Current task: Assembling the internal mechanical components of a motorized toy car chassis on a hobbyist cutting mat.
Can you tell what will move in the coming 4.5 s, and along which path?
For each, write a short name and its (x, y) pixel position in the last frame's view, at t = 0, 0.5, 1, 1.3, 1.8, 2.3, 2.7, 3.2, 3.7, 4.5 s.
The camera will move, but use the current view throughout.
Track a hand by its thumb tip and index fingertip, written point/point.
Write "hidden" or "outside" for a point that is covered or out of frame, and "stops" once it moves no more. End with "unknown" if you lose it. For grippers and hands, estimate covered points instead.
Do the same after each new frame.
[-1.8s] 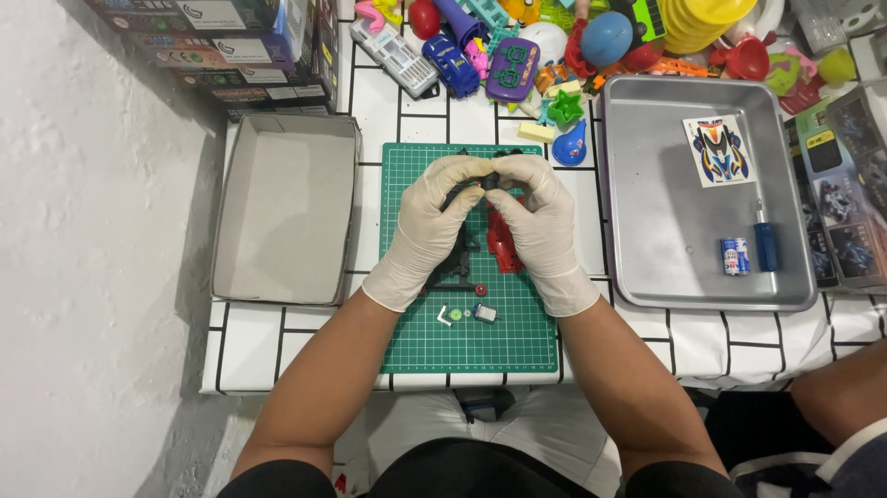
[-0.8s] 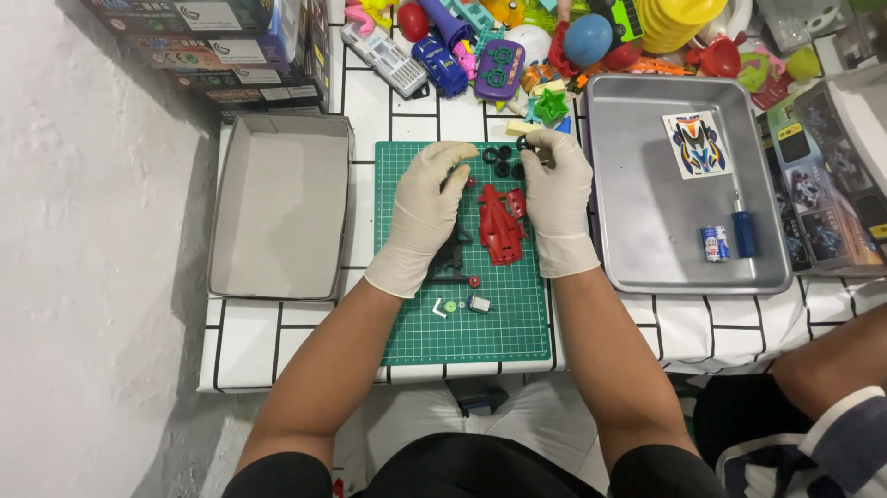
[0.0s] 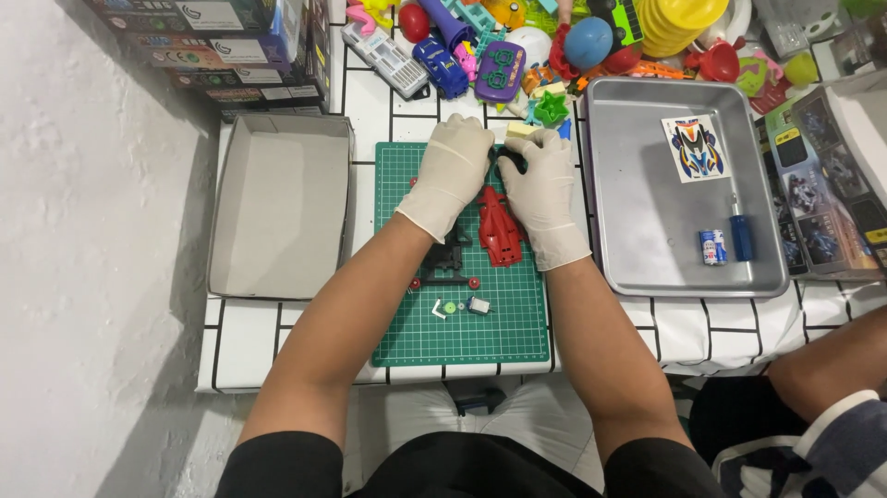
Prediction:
black toy wheel: hidden (455, 160) (465, 166) (471, 164) (479, 166) (480, 170) (470, 165) (504, 151) (497, 163) (497, 163)
left hand: (479, 152)/(486, 149) (456, 171)/(459, 143) (468, 173)/(468, 149) (477, 178)/(473, 148) (472, 174)/(470, 151) (473, 172)/(473, 156) (464, 164)/(465, 150) (429, 151)/(426, 130) (412, 146)/(420, 142) outside
right hand: (504, 162)/(509, 149) (493, 158)/(499, 143) (468, 175)/(474, 161) (472, 171)/(481, 159) (471, 174)/(483, 148) (475, 178)/(485, 163) (468, 181)/(483, 140) (505, 162)/(511, 142) (525, 147)/(533, 143) (549, 158)/(543, 168)

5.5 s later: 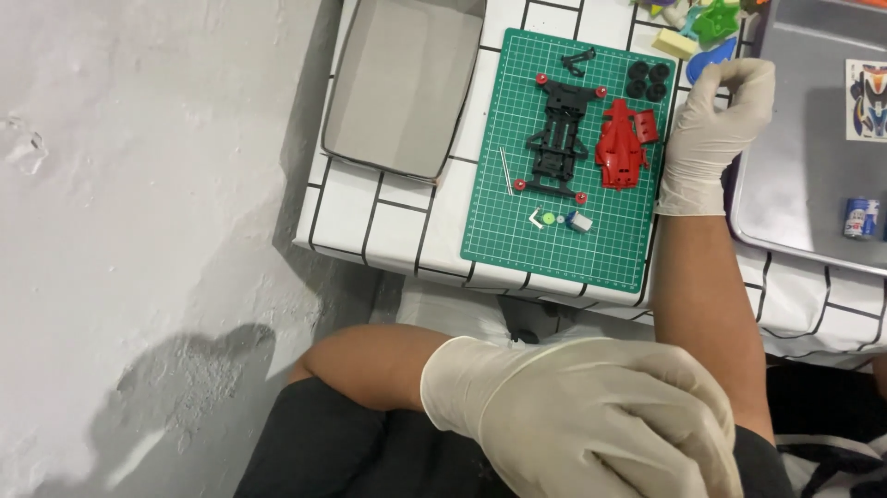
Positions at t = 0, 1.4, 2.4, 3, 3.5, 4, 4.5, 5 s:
black toy wheel: (638, 69) (638, 69) (638, 69) (632, 72) (627, 74) (637, 28) (605, 60) (604, 69)
thin metal axle: (506, 170) (506, 170) hidden hidden hidden hidden (616, 78) (617, 80)
left hand: outside (515, 198)/(517, 125) (553, 150)/(546, 45) (721, 33)/(707, 9) (623, 68)/(630, 71) (640, 39)/(658, 7) (602, 60)/(619, 31) (599, 71)/(612, 44)
right hand: (725, 71)/(715, 80) (704, 73)/(698, 82) (725, 70)/(721, 66) (717, 58)/(717, 51) (724, 60)/(738, 41) (696, 72)/(688, 57) (625, 91)/(622, 82) (622, 88)/(620, 79)

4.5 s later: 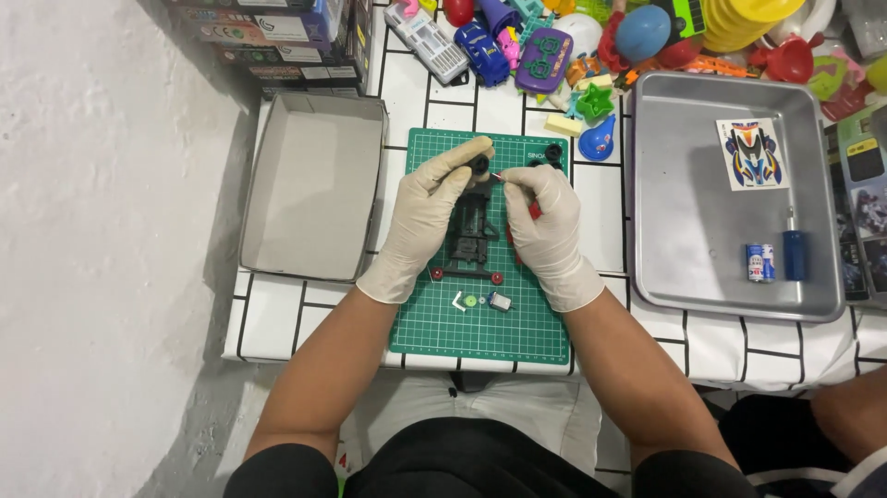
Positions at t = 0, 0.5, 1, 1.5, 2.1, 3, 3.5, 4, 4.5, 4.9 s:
black toy wheel: (480, 165) (484, 169) (485, 173) (485, 176) (471, 170) (414, 260) (420, 269) hidden hidden hidden
thin metal axle: (496, 176) (499, 177) (498, 178) (497, 181) (503, 168) (424, 261) (427, 265) hidden hidden hidden
left hand: (476, 166)/(487, 139) (479, 171)/(486, 148) (483, 178)/(487, 154) (484, 181)/(488, 158) (477, 175)/(478, 153) (418, 259)/(411, 257) (429, 269)/(415, 262) (440, 289)/(442, 281) (466, 295)/(464, 291) (450, 257)/(452, 261)
right hand: (511, 183)/(505, 177) (508, 180)/(502, 175) (508, 181)/(501, 174) (507, 185)/(498, 180) (519, 173)/(524, 138) (545, 171)/(539, 145) (550, 171)/(542, 148) (554, 170)/(549, 153) (553, 172)/(546, 158) (523, 192)/(513, 179)

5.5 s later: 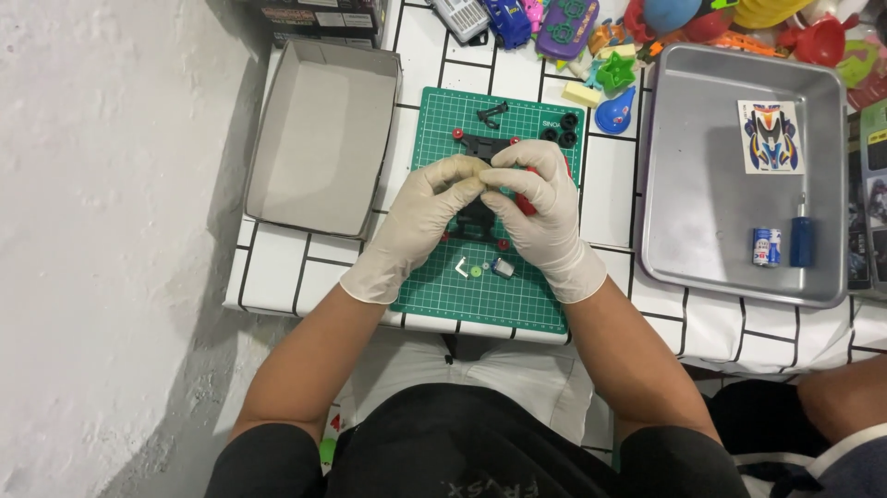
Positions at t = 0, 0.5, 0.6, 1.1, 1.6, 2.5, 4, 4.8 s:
small metal battery contact: (482, 180) (484, 182) (483, 182) (476, 191) (479, 201) hidden (470, 203) (470, 202)
black car chassis with red rollers: (477, 205) (477, 205) (477, 205) (477, 205) (471, 188) stops
left hand: (489, 178)/(496, 174) (487, 184)/(487, 173) (486, 184)/(486, 173) (481, 181)/(481, 172) (478, 236)/(467, 165) stops
right hand: (481, 189)/(484, 170) (479, 182)/(486, 175) (477, 184)/(486, 178) (479, 183)/(481, 183) (483, 203)/(484, 199) (484, 207)/(484, 206) (481, 202)/(475, 193) (481, 202)/(472, 191)

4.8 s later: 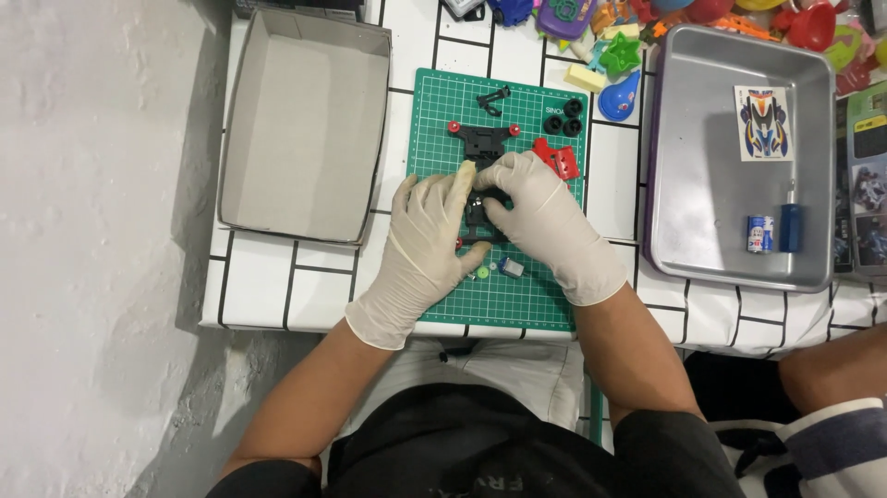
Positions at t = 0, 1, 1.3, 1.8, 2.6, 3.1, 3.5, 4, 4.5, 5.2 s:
L-shaped metal battery contact: (470, 277) (470, 277) (470, 277) (470, 277) (482, 260) (490, 247) (491, 255) (491, 202) (489, 202) (486, 207)
left hand: (486, 243)/(469, 166) (487, 246)/(468, 168) (487, 244)/(469, 168) (484, 241)/(466, 165) (505, 261)/(514, 235) (494, 247)/(497, 235) (499, 257)/(497, 249) (489, 248)/(466, 165) stops
right hand: (490, 202)/(480, 190) (492, 205)/(481, 192) (493, 205)/(480, 191) (498, 261)/(499, 256) (508, 260)/(513, 257) (494, 264)/(495, 240) (490, 251)/(493, 250) (499, 206)/(502, 208) (497, 203)/(502, 204) (497, 210)/(496, 211)

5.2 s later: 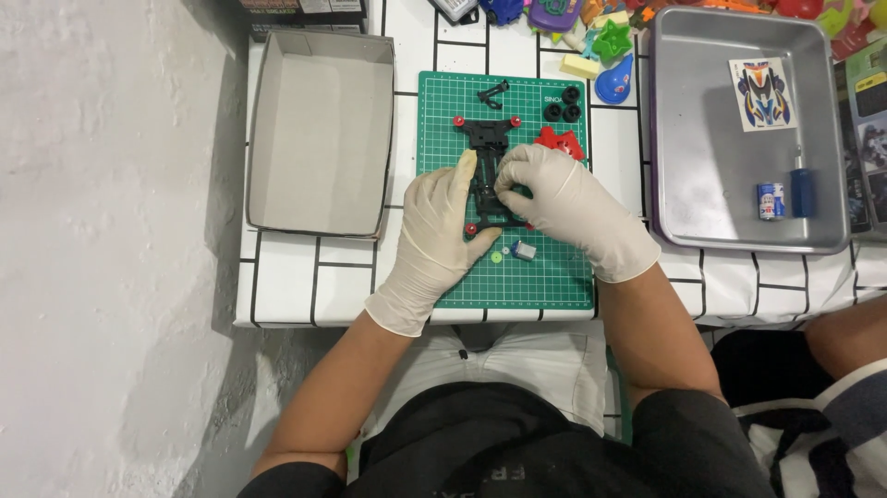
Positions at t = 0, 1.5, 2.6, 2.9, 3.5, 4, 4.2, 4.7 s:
small silver and blue motor: (523, 250) (523, 250) (523, 250) (523, 250) (523, 250) (522, 252) (524, 257) (541, 234)
left hand: (498, 230)/(470, 158) (497, 229)/(471, 157) (497, 231)/(471, 155) (497, 230)/(471, 155) (495, 230)/(474, 153) (496, 232)/(481, 156) (497, 234)/(483, 161) (498, 224)/(509, 205)
right hand: (505, 196)/(505, 197) (503, 196)/(504, 184) (516, 190)/(500, 178) (515, 183)/(499, 171) (545, 204)/(541, 201) (524, 260)/(525, 245) (523, 268)/(521, 243) (529, 247)/(534, 227)

